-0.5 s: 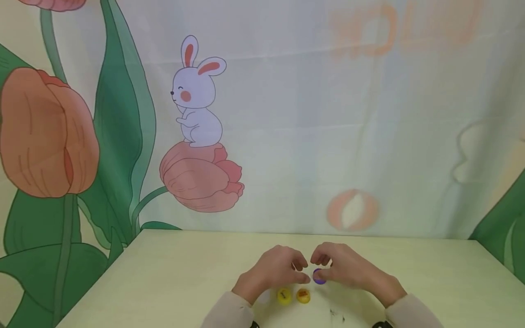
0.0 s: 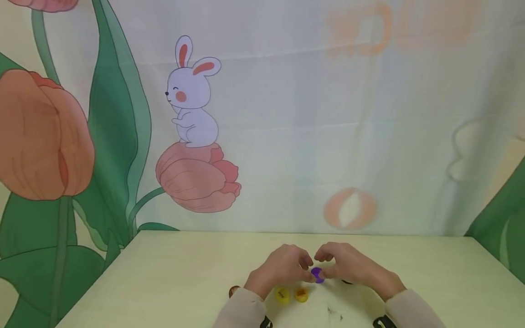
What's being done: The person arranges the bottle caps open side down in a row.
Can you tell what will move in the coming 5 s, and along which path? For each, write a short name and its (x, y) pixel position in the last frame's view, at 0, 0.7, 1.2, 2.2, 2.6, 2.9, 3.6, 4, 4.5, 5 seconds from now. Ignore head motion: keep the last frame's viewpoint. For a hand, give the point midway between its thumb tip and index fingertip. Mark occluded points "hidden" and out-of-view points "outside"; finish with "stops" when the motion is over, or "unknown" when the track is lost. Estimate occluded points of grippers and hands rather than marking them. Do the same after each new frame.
purple bottle cap: (317, 274) (315, 270) (310, 259) (311, 260) (312, 259) (314, 263) (317, 281) (319, 287) (320, 291) (319, 292)
left hand: (308, 265) (308, 261) (307, 254) (307, 254) (307, 258) (308, 260) (309, 275) (310, 280) (312, 278) (322, 261)
right hand: (311, 260) (311, 263) (309, 254) (311, 255) (309, 255) (312, 259) (315, 276) (318, 281) (320, 275) (332, 256)

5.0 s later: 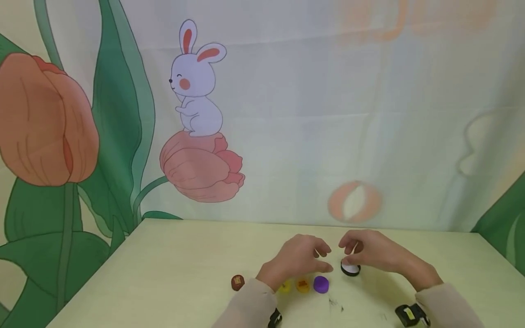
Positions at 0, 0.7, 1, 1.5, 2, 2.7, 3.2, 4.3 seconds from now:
black bottle cap with white liner: (350, 267) (350, 265) (350, 266) (346, 259) (342, 252) (341, 253) (342, 263) (348, 284)
left hand: (325, 254) (338, 257) (337, 260) (334, 252) (330, 248) (331, 246) (331, 257) (335, 274)
right hand: (334, 250) (346, 257) (344, 261) (342, 252) (341, 247) (337, 241) (337, 257) (347, 276)

